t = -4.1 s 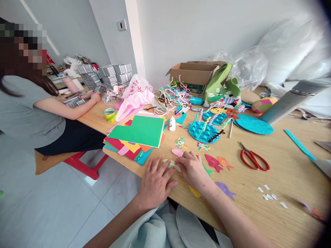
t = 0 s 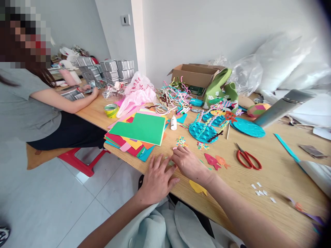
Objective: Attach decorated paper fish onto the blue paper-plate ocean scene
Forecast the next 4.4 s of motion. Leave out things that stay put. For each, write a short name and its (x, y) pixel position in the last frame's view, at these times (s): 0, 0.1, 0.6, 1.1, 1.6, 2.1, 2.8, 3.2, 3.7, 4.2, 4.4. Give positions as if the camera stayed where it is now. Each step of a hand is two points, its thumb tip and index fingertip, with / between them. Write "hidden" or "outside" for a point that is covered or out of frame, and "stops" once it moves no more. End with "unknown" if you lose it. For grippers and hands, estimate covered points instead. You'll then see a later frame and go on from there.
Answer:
thin wooden toothpick: hidden hidden hidden (270, 195) (282, 204) (262, 199) hidden hidden hidden (278, 218) (278, 218)
left hand: (178, 179)/(178, 165) (178, 179)/(178, 165) (176, 178)/(178, 165) (174, 177)/(178, 165) (174, 177)/(178, 165) (174, 176)/(178, 165) (175, 177)/(178, 164) (174, 175)/(174, 166) (174, 176)/(174, 164) (177, 182)/(180, 169) (188, 193)/(193, 178)
right hand: (175, 161)/(174, 162) (175, 161)/(174, 162) (225, 169)/(222, 171) (276, 201)/(269, 201) (282, 221)/(279, 206) (275, 217)/(257, 200) (271, 213)/(275, 216) (273, 214)/(276, 218) (280, 217)/(286, 223) (192, 214)/(203, 191) (191, 214)/(203, 190)

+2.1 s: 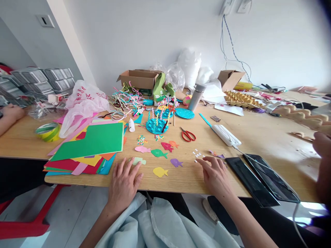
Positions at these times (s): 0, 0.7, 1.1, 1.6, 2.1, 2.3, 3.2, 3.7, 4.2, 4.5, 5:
yellow paper fish: (160, 172) (160, 172) (160, 172) (160, 172) (159, 172) (159, 173) (160, 189) (174, 142) (169, 118) (168, 119) (171, 117)
thin wooden toothpick: (197, 160) hidden hidden hidden (203, 167) (203, 167) (203, 167) hidden hidden hidden hidden
left hand: (140, 174)/(141, 163) (140, 174)/(141, 162) (139, 173)/(138, 165) (139, 174)/(137, 163) (141, 178)/(140, 164) (152, 182)/(152, 167) (148, 182)/(150, 169) (154, 152)/(154, 146) (164, 117)/(162, 117) (166, 117)/(164, 119) (165, 122)/(165, 117)
right hand: (205, 168)/(196, 161) (202, 166)/(204, 167) (202, 166)/(204, 167) (205, 166)/(208, 168) (159, 198)/(163, 174) (159, 198)/(164, 173) (168, 195)/(164, 192) (178, 143)/(178, 146) (172, 118)/(173, 120) (170, 119)/(172, 119) (174, 115)/(176, 117)

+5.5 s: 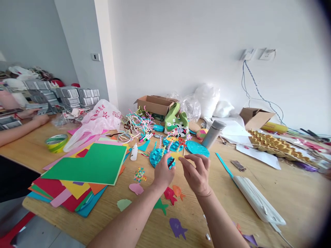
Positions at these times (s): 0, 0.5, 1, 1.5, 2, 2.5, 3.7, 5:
yellow paper fish: (176, 156) (179, 150) (174, 159) (175, 162) (175, 162) (172, 161) stops
right hand: (185, 160)/(178, 158) (186, 152)/(185, 154) (177, 159)/(179, 160) (178, 163)/(179, 162) (178, 164)/(180, 164) (174, 161)/(176, 162) (173, 160)/(174, 158) (173, 158)/(172, 160)

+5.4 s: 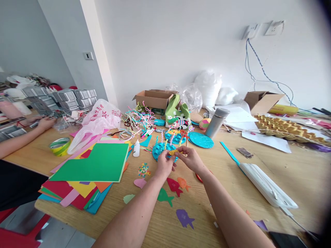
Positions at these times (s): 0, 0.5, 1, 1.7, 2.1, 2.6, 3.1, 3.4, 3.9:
left hand: (177, 154)/(173, 154) (177, 154)/(173, 154) (177, 154)/(173, 154) (177, 154)/(172, 153) (177, 154)/(172, 153) (178, 156)/(173, 149) (171, 150)/(169, 145) (168, 148)/(167, 142) (163, 142)/(165, 135)
right hand: (175, 152)/(175, 154) (175, 153)/(175, 155) (174, 152)/(176, 154) (174, 151)/(175, 153) (176, 148)/(174, 148) (184, 142)/(179, 143) (189, 140)/(182, 142) (195, 137)/(188, 137) (220, 132)/(214, 127)

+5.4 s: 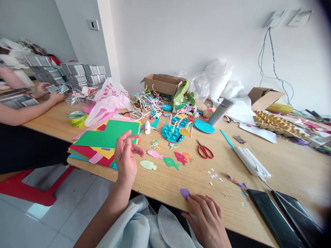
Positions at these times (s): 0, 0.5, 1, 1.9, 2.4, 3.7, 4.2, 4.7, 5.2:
purple paper fish: (185, 194) (183, 203) (186, 131) (182, 122) (176, 128) (176, 126) (171, 130) stops
left hand: (129, 139)/(131, 132) (135, 137)/(135, 132) (164, 123)/(163, 121) (171, 127)/(173, 122) (171, 134)/(170, 123) (169, 134)/(171, 124) (168, 134)/(171, 125) stops
right hand: (186, 211)/(187, 198) (194, 209)/(187, 204) (189, 130)/(189, 132) (185, 121)/(185, 124) (179, 125)/(179, 127) (178, 123)/(178, 125) (173, 127)/(174, 129) stops

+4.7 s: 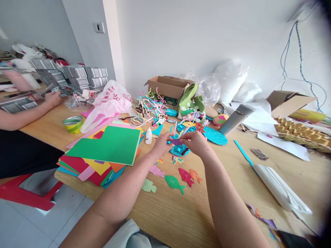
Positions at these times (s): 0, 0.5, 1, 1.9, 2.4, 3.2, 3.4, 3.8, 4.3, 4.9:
left hand: (172, 146)/(176, 136) (173, 145)/(176, 136) (174, 144)/(176, 141) (176, 143)/(176, 142) (176, 144)/(175, 142) (176, 144)/(175, 143) (176, 144)/(175, 143) (176, 144)/(176, 142) (176, 146)/(176, 140) (165, 126)/(167, 130)
right hand: (180, 140)/(179, 141) (179, 139)/(177, 140) (179, 139)/(177, 140) (177, 140)/(176, 138) (177, 140)/(176, 140) (176, 140)/(176, 141) (177, 141)/(175, 141) (178, 138)/(177, 136) (193, 129)/(191, 127) (179, 171)/(176, 172)

